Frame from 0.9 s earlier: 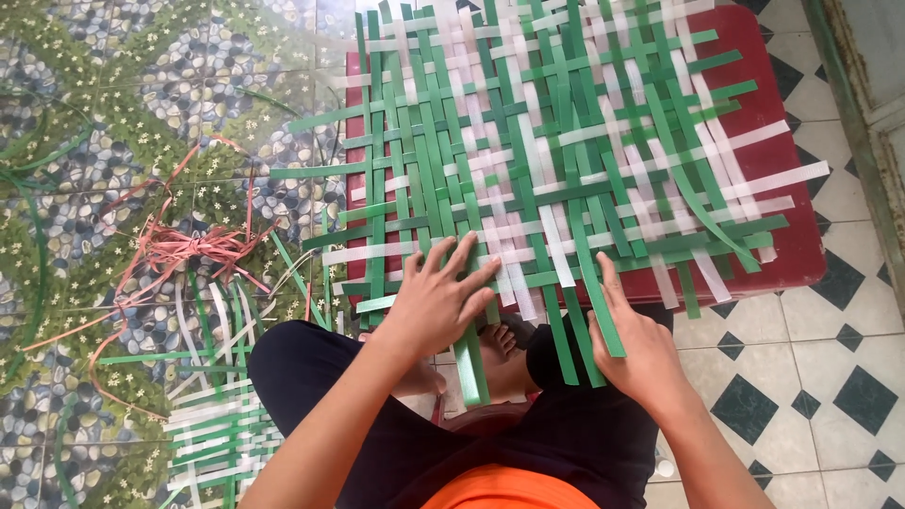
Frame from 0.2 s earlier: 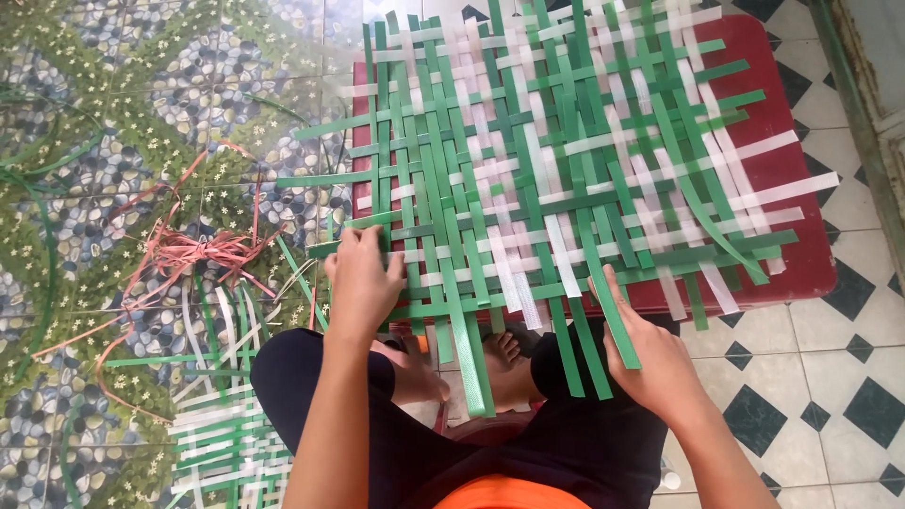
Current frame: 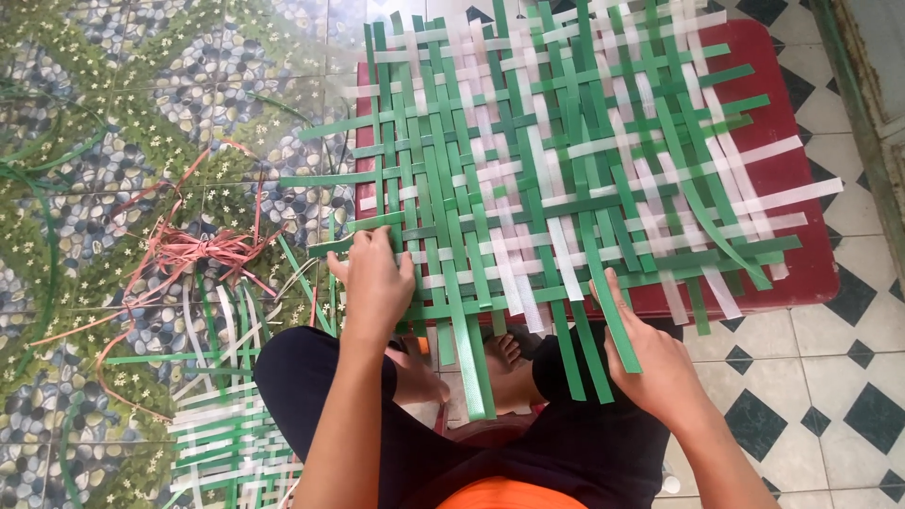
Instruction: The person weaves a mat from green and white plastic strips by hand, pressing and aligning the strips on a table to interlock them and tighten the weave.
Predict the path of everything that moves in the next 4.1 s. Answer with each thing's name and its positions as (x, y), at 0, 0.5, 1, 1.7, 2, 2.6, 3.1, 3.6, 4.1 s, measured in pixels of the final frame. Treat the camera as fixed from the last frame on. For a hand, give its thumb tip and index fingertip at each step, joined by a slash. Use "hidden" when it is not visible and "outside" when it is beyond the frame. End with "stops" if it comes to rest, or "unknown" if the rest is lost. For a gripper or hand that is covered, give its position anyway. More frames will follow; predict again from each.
long green plastic strip: (584, 226) (585, 227) (585, 228) (584, 227) (582, 230) (581, 237) (626, 318) (876, 284) hidden
left hand: (404, 253)/(389, 230) (368, 245)/(368, 247) (376, 210)/(361, 209) (408, 209)/(388, 180) (517, 227)/(473, 166) (529, 253)/(498, 183) (529, 250)/(498, 181) (531, 250)/(498, 182) (521, 269)/(494, 188)
right hand: (612, 340)/(606, 267) (614, 342)/(605, 271) (614, 344)/(606, 272) (614, 347)/(590, 272) (608, 345)/(594, 278) (595, 342)/(609, 373) (675, 449)/(706, 484) (895, 484)/(875, 468) outside/(898, 425)

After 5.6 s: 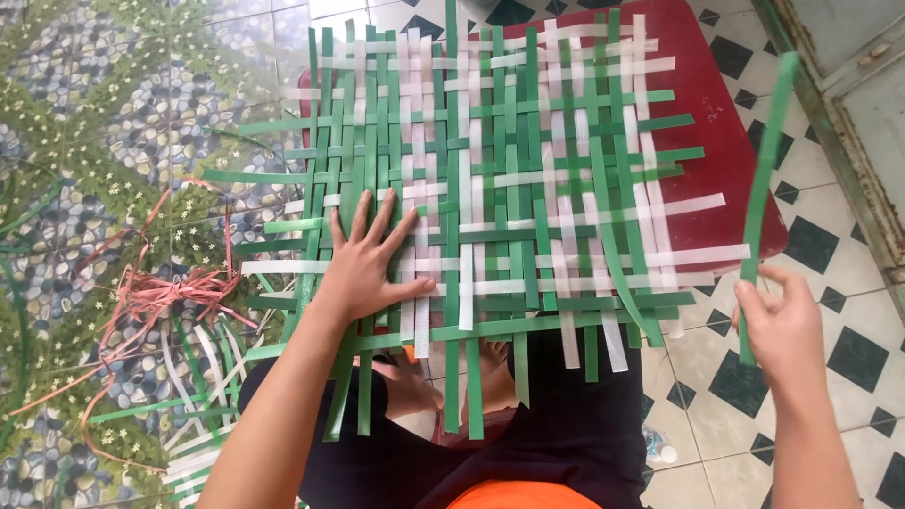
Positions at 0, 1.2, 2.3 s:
green and white woven mat: (478, 191) (478, 191) (454, 184)
long green plastic strip: (759, 205) (692, 222) (841, 219)
left hand: (434, 284)/(420, 208) (430, 281)/(417, 207) (475, 199)/(418, 164)
right hand: (742, 283)/(754, 270) (716, 294)/(723, 269) (799, 270)/(805, 280)

